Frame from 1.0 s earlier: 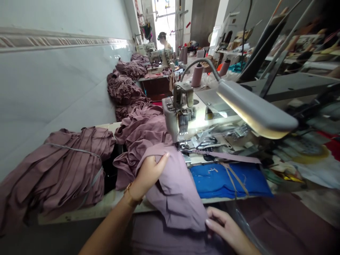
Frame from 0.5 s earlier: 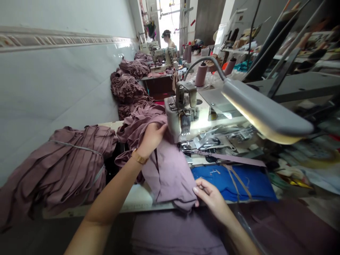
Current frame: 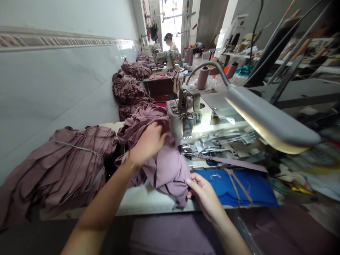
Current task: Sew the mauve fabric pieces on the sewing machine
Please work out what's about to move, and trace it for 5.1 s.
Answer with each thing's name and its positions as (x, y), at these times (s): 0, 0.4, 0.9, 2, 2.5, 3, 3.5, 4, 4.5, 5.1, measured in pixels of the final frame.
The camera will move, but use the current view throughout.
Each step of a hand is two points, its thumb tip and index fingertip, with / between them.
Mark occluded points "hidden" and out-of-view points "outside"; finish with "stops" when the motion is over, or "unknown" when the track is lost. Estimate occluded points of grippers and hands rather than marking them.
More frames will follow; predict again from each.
mauve fabric piece: (169, 169) (167, 175) (168, 169) (156, 141) (150, 140) (150, 140) (150, 140) hidden hidden hidden
mauve fabric piece: hidden hidden hidden hidden (183, 237) (177, 236) (181, 244) (175, 218) (176, 216) (187, 218)
left hand: (168, 136)/(166, 137) (147, 165)/(149, 169) (154, 144)/(153, 149) (171, 158)/(178, 152) (174, 227)/(183, 226) (168, 228)/(170, 218) (178, 230)/(176, 233) (180, 189)/(182, 180) (185, 188)/(183, 188) (186, 189)/(184, 173)
right hand: (186, 179)/(188, 184) (191, 212)/(181, 211) (191, 190)/(190, 193) (184, 170)/(181, 160) (188, 231)/(182, 227) (185, 223)/(181, 228) (181, 225)/(176, 229) (182, 195)/(180, 193) (183, 196)/(177, 182) (190, 172)/(190, 163)

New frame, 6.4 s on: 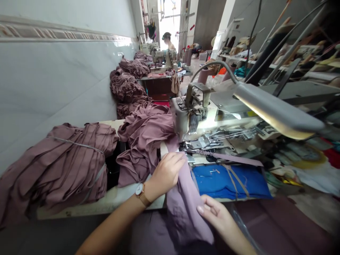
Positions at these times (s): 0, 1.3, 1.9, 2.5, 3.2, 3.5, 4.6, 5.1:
mauve fabric piece: (186, 202) (189, 199) (181, 198) (178, 181) (168, 160) (168, 156) (162, 138) (152, 141)
left hand: (178, 168)/(190, 160) (177, 213)/(183, 200) (178, 178)/(174, 175) (169, 148)/(169, 149) unknown
right hand: (197, 206)/(197, 208) (212, 241)/(204, 235) unknown

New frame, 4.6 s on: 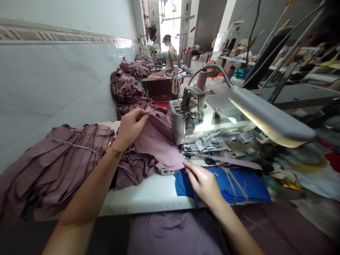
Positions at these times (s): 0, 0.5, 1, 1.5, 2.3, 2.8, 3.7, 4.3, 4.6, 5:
mauve fabric piece: (159, 140) (149, 143) (162, 186) (175, 194) (175, 196) (174, 195) (170, 186) (171, 191) (183, 206) (175, 192)
left hand: (147, 116)/(148, 117) (125, 140)/(122, 125) (164, 172)/(172, 167) (176, 166)/(185, 160) (176, 166)/(184, 159) (176, 162)/(183, 155) (167, 199)/(165, 212) unknown
right hand: (188, 170)/(182, 162) (185, 174)/(181, 172) (176, 180)/(178, 184) (190, 188)/(192, 191) (184, 172)/(181, 158) (185, 169)/(182, 154) (184, 221)/(177, 219) (178, 242)/(171, 241) outside/(193, 249) (194, 227)/(187, 222)

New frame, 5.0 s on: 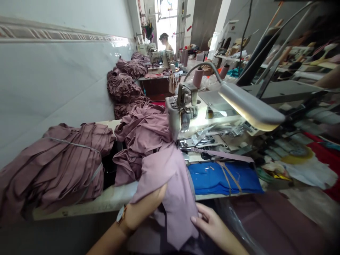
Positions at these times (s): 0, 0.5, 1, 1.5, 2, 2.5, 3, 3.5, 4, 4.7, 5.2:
mauve fabric piece: (173, 186) (169, 174) (166, 162) (168, 157) (168, 170) (161, 184) (173, 182) (171, 163) (167, 158) (160, 143) (152, 131)
left hand: (157, 188)/(167, 178) (164, 143)/(166, 141) (165, 128)/(164, 129) (165, 145)/(161, 142) (173, 190)/(172, 183) (173, 163)/(177, 166) (162, 171)/(164, 164) (164, 147)/(163, 148) (162, 141)/(167, 134) (173, 157)/(176, 152) (166, 141)/(169, 134)
right hand: (191, 217)/(185, 214) (186, 193)/(190, 198) (181, 182)/(185, 186) (180, 170)/(179, 172) (181, 172)/(178, 170) (155, 230)/(146, 225) (189, 217)/(180, 216) (191, 183)/(193, 188) (182, 168)/(191, 174) (184, 164)/(179, 159) (183, 167)/(179, 165)

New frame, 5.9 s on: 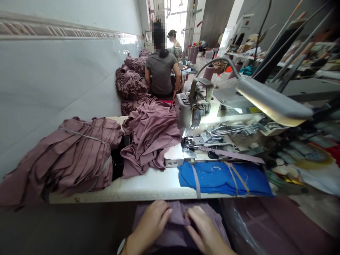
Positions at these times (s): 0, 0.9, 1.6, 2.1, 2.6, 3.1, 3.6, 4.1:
mauve fabric piece: (178, 220) (192, 213) (172, 216) (168, 201) (174, 191) (176, 193) (182, 194) (183, 188)
left hand: (170, 209)/(174, 213) (193, 198)/(195, 189) (176, 184)/(176, 188) (154, 163)/(157, 166) (174, 160)/(180, 157) (181, 164)/(191, 157) (182, 164)/(192, 157) (181, 156)/(190, 151)
right hand: (191, 223)/(186, 225) (218, 211)/(229, 222) (186, 214)/(181, 191) (179, 197)/(183, 199) (182, 178)/(181, 173) (187, 176)/(187, 159) (200, 204)/(198, 203) (200, 193)/(199, 193)

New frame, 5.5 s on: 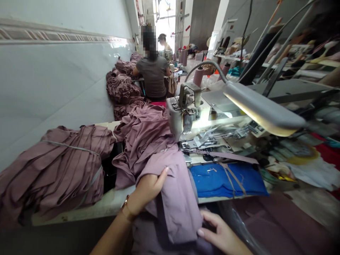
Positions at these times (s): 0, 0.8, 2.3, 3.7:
mauve fabric piece: (174, 191) (172, 173) (167, 160) (159, 177)
left hand: (168, 169)/(170, 162) (168, 141)/(168, 132) (157, 134)/(157, 138) (150, 171)/(154, 166)
right hand: (196, 229)/(192, 226) (192, 202)/(191, 184) (188, 181)/(185, 175) (170, 181)/(174, 185)

